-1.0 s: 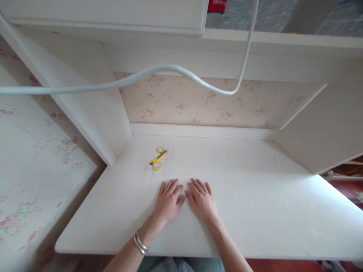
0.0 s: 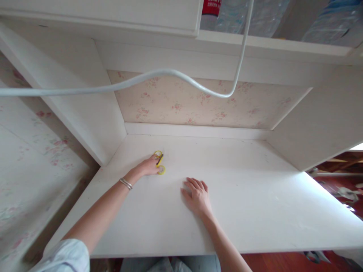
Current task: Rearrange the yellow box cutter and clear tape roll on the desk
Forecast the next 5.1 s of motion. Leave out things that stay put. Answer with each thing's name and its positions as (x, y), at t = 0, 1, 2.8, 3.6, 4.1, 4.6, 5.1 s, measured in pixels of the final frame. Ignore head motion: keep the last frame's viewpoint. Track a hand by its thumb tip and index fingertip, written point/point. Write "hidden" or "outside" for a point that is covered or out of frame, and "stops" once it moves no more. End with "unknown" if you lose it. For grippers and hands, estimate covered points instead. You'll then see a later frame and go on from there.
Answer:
yellow box cutter: (162, 163) (179, 183) stops
larger yellowish clear tape roll: (166, 171) (192, 179) (189, 178) stops
thin yellowish tape roll: (161, 155) (173, 168) hidden (190, 176) stops
right hand: (185, 190)/(184, 184) (194, 183)/(192, 172) (203, 179)/(199, 176) (201, 180)/(197, 177) (193, 185)/(193, 172) (189, 183)/(189, 173) (188, 182)/(190, 174)

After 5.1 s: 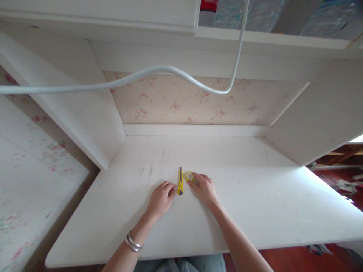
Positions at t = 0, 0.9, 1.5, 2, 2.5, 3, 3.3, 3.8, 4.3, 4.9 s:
yellow box cutter: (180, 181) (180, 181) (180, 181) (180, 181) (183, 181) (213, 182) (234, 180) (235, 185) stops
larger yellowish clear tape roll: (189, 178) (204, 176) (236, 181) (247, 181) (245, 183) stops
thin yellowish tape roll: (189, 175) (204, 175) (236, 179) (247, 179) (245, 180) stops
left hand: (175, 190)/(177, 189) (173, 190)/(177, 191) (173, 191)/(177, 192) (174, 191)/(177, 191) (182, 187)/(178, 189) (217, 190)/(209, 190) (241, 190)/(233, 191) (227, 190)/(217, 196) (183, 176)/(182, 188) (178, 176)/(178, 185)
right hand: (190, 182)/(192, 173) (205, 181)/(203, 167) (238, 185)/(235, 173) (246, 185)/(244, 172) (245, 188)/(241, 173) (269, 198)/(262, 196) (264, 195)/(256, 194) (264, 197)/(256, 198) (182, 178)/(181, 190) (179, 174)/(179, 184)

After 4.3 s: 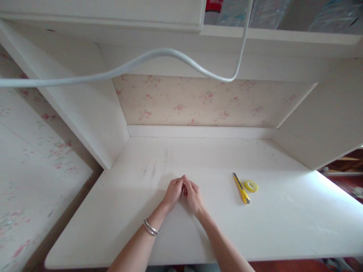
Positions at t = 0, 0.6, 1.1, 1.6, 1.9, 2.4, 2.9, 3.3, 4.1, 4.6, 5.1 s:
left hand: (186, 176)/(185, 189) (181, 177)/(181, 186) (182, 175)/(182, 185) (182, 174)/(182, 184) (182, 174)/(182, 184) (182, 175)/(181, 184) stops
right hand: (186, 178)/(185, 191) (182, 174)/(182, 185) (183, 173)/(184, 184) (182, 173)/(184, 183) (182, 173)/(184, 183) (182, 173)/(184, 183) (182, 173)/(184, 183) (182, 173)/(184, 183) (182, 173)/(184, 183) (182, 173)/(184, 183) (192, 178)/(193, 187)

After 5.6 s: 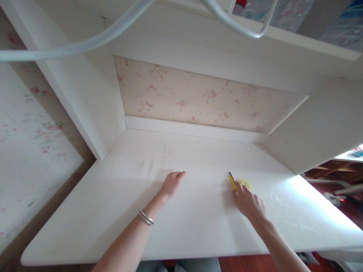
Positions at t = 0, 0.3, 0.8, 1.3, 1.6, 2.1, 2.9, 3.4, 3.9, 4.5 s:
yellow box cutter: (233, 183) (212, 174) (162, 153) (158, 155) stops
larger yellowish clear tape roll: (245, 185) (245, 185) (245, 185) (245, 185) (245, 185) (242, 184) (170, 167) (170, 168) (169, 170) (161, 167)
thin yellowish tape roll: (245, 184) (245, 184) (245, 184) (245, 184) (244, 183) (243, 182) (170, 166) (159, 146) stops
right hand: (236, 190)/(235, 184) (214, 174)/(209, 173) (162, 155)/(162, 156) (168, 154)/(169, 150) (220, 173)/(222, 166) (238, 184)/(246, 175) (171, 173)/(174, 160) (169, 172)/(172, 161) (169, 176)/(168, 167) (170, 175)/(163, 170)

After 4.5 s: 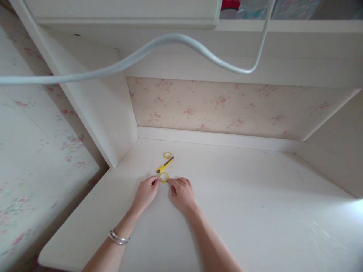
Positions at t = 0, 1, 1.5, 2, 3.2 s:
larger yellowish clear tape roll: (164, 178) (164, 174) (161, 172) stops
left hand: (160, 180)/(162, 180) (164, 179)/(166, 176) (161, 178)/(163, 174) (164, 176)/(166, 171) (191, 182)/(194, 179)

